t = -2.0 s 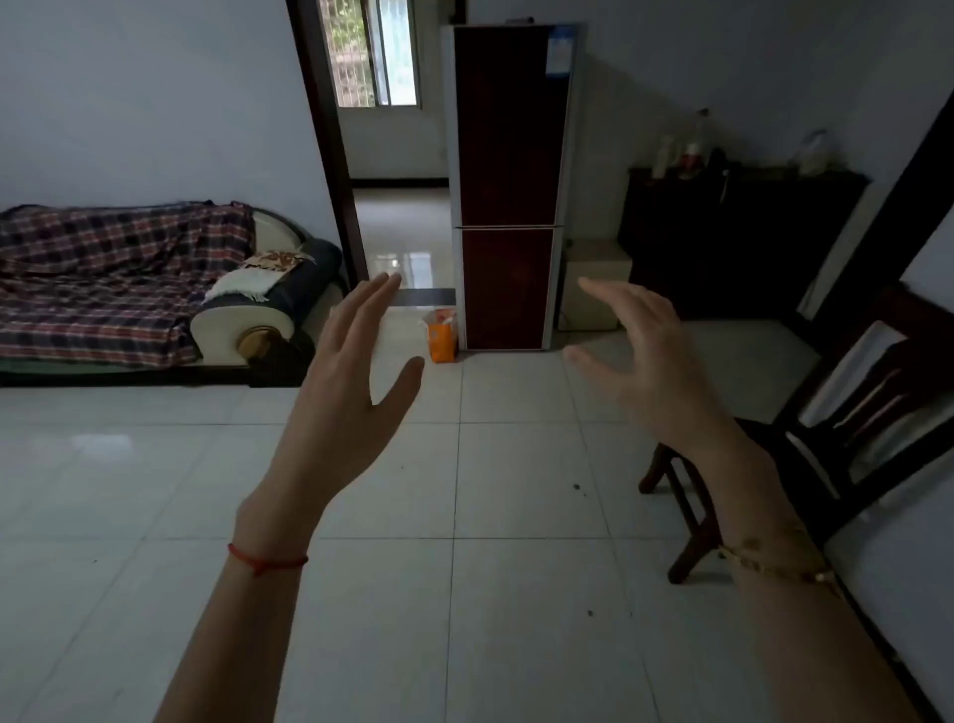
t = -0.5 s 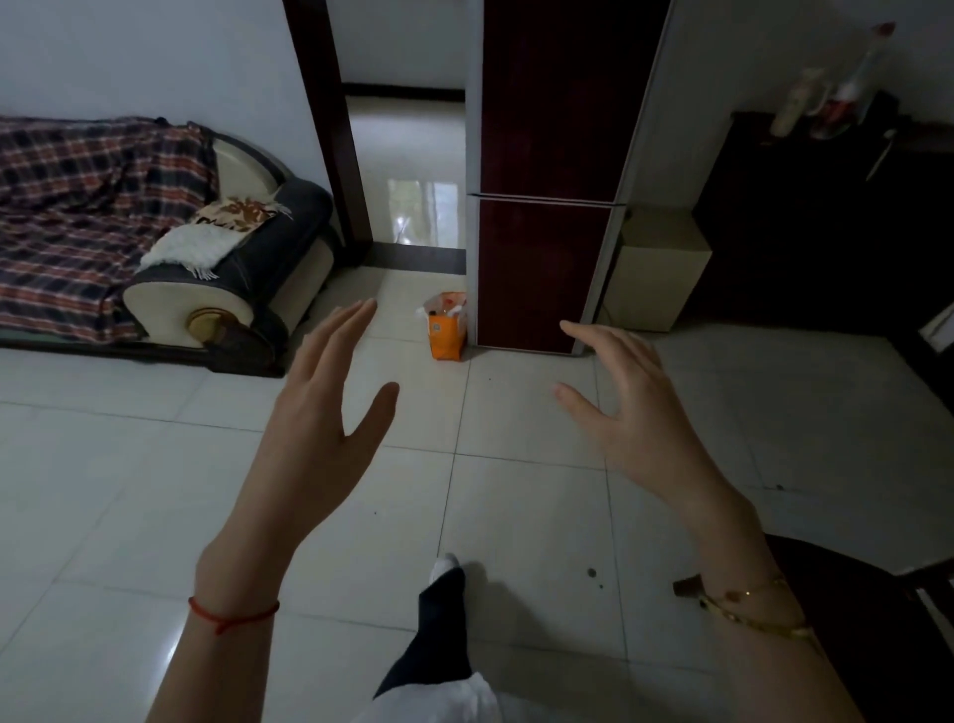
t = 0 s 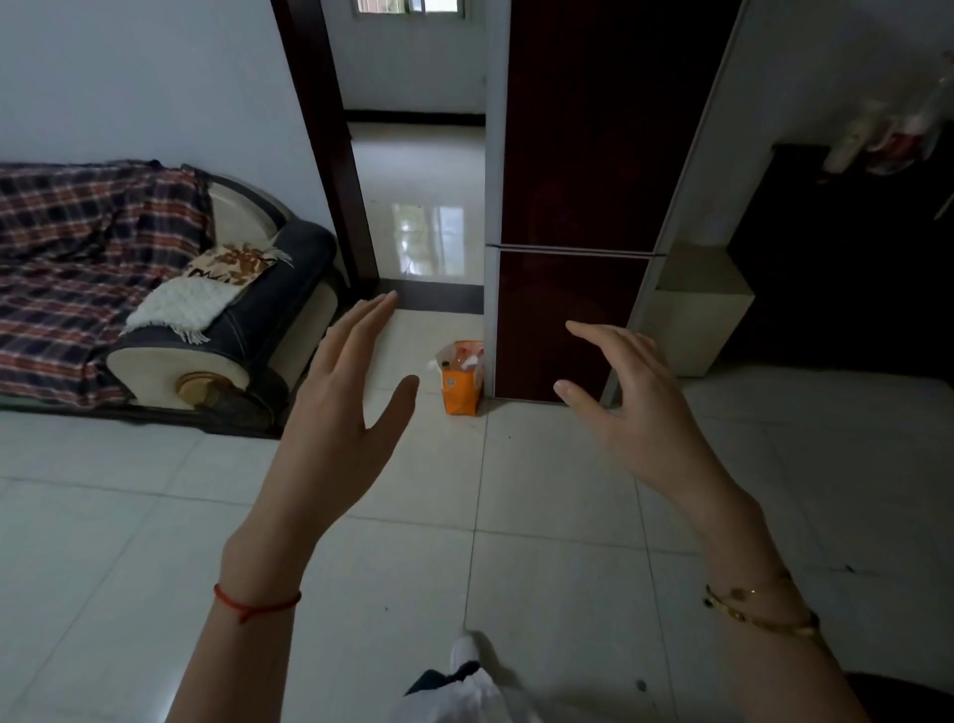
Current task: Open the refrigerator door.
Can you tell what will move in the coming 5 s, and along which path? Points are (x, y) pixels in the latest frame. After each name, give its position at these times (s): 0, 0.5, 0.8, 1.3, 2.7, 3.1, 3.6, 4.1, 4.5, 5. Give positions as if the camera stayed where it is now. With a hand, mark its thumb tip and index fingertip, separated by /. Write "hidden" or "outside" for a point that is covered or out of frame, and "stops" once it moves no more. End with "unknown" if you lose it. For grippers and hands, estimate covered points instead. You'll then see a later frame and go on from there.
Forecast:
dark red upper refrigerator door: (593, 101) (593, 101) (593, 101) (593, 101) (602, 56) (600, 64) (626, 76) (696, 84) (724, 104) (749, 108)
left hand: (412, 380)/(388, 294) (421, 251)/(410, 198) (429, 211)/(421, 170) (464, 131)/(459, 108) (486, 97)/(489, 82) (484, 99)/(489, 91) (503, 84)/(512, 50) (544, 108)/(561, 73) (579, 137)/(606, 105) (615, 154)/(648, 119)
right hand: (560, 382)/(570, 324) (508, 257)/(518, 221) (498, 217)/(506, 188) (495, 129)/(504, 103) (482, 82)/(496, 55) (478, 67)/(506, 36) (523, 86)/(529, 48) (589, 108)/(603, 71) (621, 104)/(657, 69) (667, 101)/(715, 75)

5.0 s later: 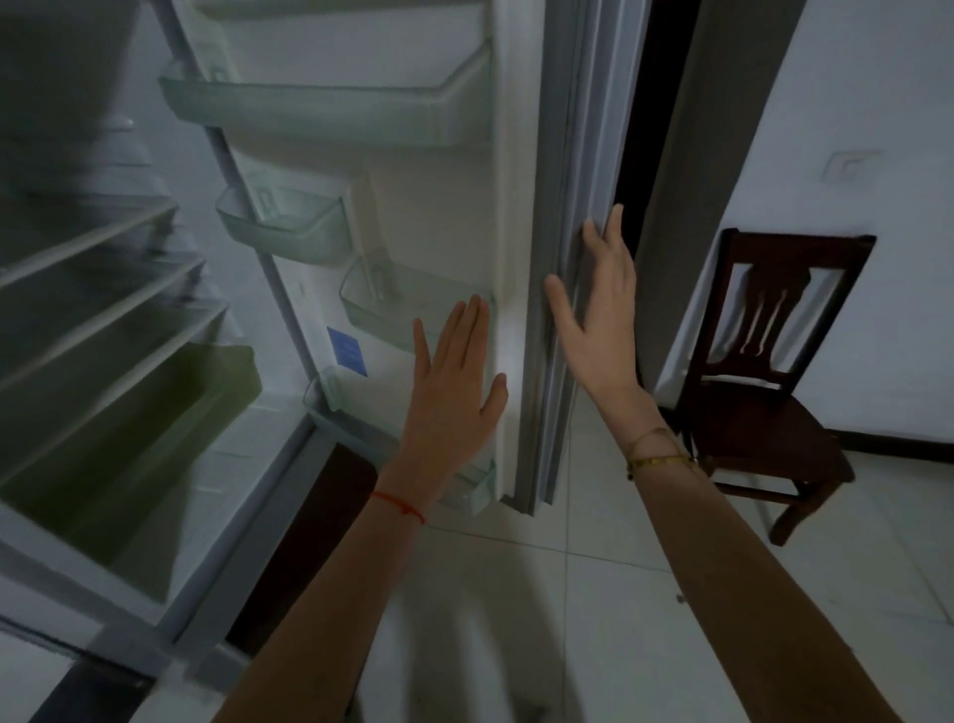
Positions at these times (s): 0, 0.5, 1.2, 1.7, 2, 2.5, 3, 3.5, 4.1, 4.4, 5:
dark red upper refrigerator door: (417, 231) (456, 203) (466, 172) (441, 155) (427, 155) (408, 153) (408, 152) (421, 152) (481, 139) stops
left hand: (499, 372)/(479, 307) (551, 324)/(538, 264) (571, 266)/(556, 216) (556, 235)/(546, 194) (539, 217)/(536, 181) (518, 205)/(514, 175) (516, 199)/(508, 172) (530, 193)/(511, 165) (534, 212)/(508, 180) (524, 247)/(493, 214) (470, 427)/(413, 400)
right hand: (553, 276)/(595, 221) (595, 222)/(627, 172) (589, 178)/(605, 142) (564, 159)/(572, 131) (547, 150)/(552, 126) (520, 142)/(520, 121) (510, 139)/(507, 123) (521, 144)/(516, 127) (542, 162)/(531, 136) (529, 205)/(508, 174) (472, 367)/(423, 334)

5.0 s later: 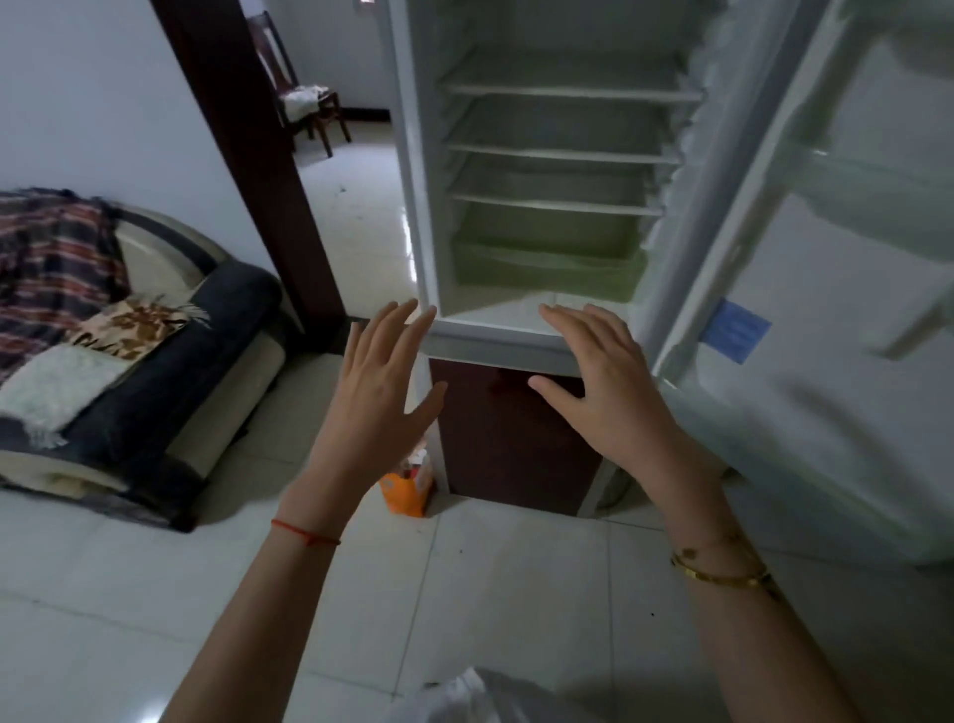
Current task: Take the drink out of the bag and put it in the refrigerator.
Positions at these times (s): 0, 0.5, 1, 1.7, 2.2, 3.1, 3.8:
orange and white shopping bag: (407, 484) (407, 484) (407, 484) (407, 484) (407, 484) (405, 464) (393, 444)
blue drink can: hidden hidden hidden hidden hidden (386, 468) (375, 448)
left hand: (443, 381)/(431, 304) (318, 375)/(306, 316) (321, 355)/(311, 323) (327, 363)/(323, 358) (350, 417)/(345, 422) (368, 436)/(369, 438) (365, 408)/(369, 414)
right hand: (532, 375)/(547, 305) (393, 364)/(404, 313) (375, 346)/(381, 314) (360, 358)/(363, 351) (386, 425)/(391, 427) (402, 455)/(407, 457) (398, 417)/(396, 424)

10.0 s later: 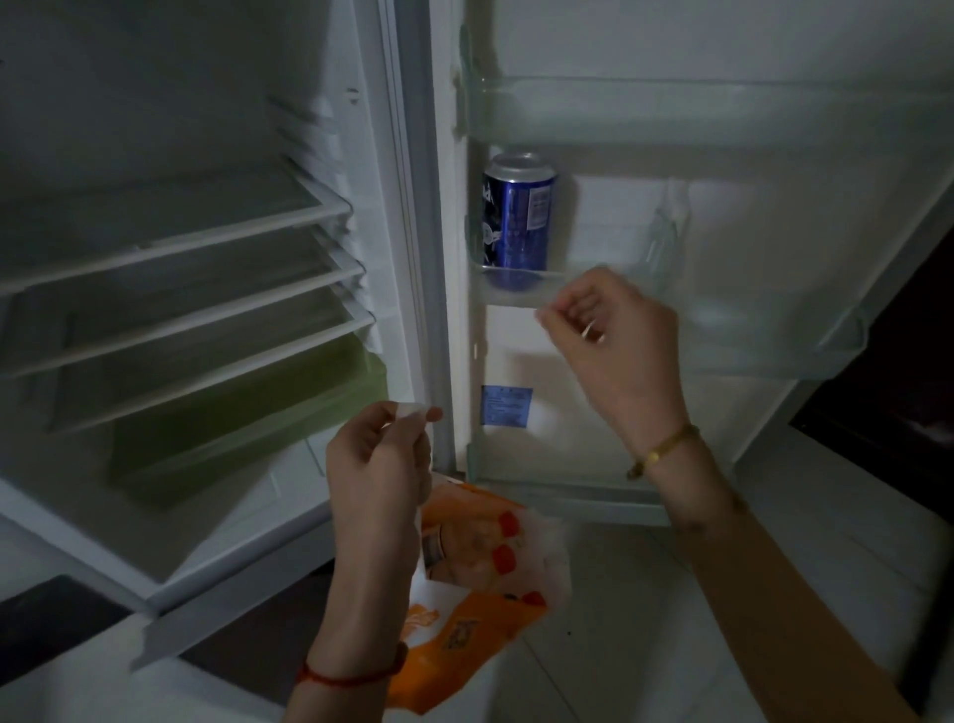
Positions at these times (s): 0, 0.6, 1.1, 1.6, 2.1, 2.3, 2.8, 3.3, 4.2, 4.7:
orange and white shopping bag: (470, 589) (457, 644) (436, 660) (455, 640) (446, 588) (444, 572) (447, 554) (445, 566) (432, 640) (405, 657)
red-capped water bottle: hidden hidden hidden (518, 516) (514, 434) (507, 439) (493, 447) stops
red-capped water bottle: hidden hidden hidden (445, 611) (441, 552) (445, 535) (450, 515) (443, 526) (437, 606) (437, 604)
left hand: (410, 418)/(439, 414) (405, 469)/(433, 471) (372, 489)/(403, 485) (410, 472)/(433, 470) (388, 458)/(408, 451) (389, 453)/(411, 449) (393, 454)/(417, 448) (389, 459)/(412, 453) (386, 496)/(415, 492) (371, 507)/(398, 504)
right hand: (543, 311)/(557, 311) (480, 602)/(486, 578) (460, 597)/(468, 577) (525, 467)/(546, 461) (514, 393)/(528, 381) (501, 403)/(516, 393) (490, 413)/(504, 401) (489, 416)/(508, 402) (491, 599)/(505, 617) (471, 578)/(492, 603)

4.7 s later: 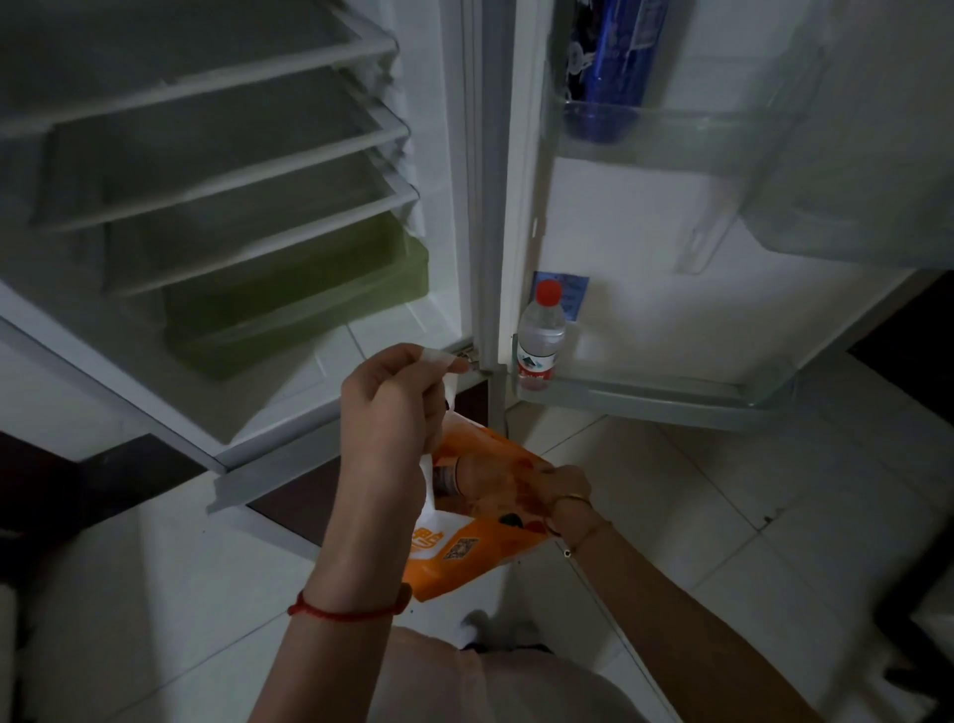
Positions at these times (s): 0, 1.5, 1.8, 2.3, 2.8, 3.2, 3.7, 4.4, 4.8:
orange and white shopping bag: (471, 510) (493, 425) (537, 419) (569, 424) (574, 419) (583, 432) (599, 465) (621, 467) (616, 479)
red-capped water bottle: (480, 479) (605, 328) (607, 312) (591, 341) stops
red-capped water bottle: hidden (529, 415) (568, 409) (599, 412) (603, 406) hidden hidden (621, 445) (708, 378)
left hand: (435, 372)/(464, 370) (440, 302)/(462, 298) (476, 301)/(498, 298) (502, 317)/(523, 312) (512, 316)/(535, 309) (526, 321)/(555, 313) (543, 330)/(573, 325) (562, 327)/(584, 324) (566, 326)/(595, 322)
right hand: (512, 459)/(530, 483) (626, 289)/(623, 270) (630, 267)/(625, 253) (593, 303)/(607, 292) (602, 299)/(630, 279) (578, 443)/(572, 442) (582, 484)/(578, 466) (632, 430)/(634, 424) (731, 336)/(754, 326)

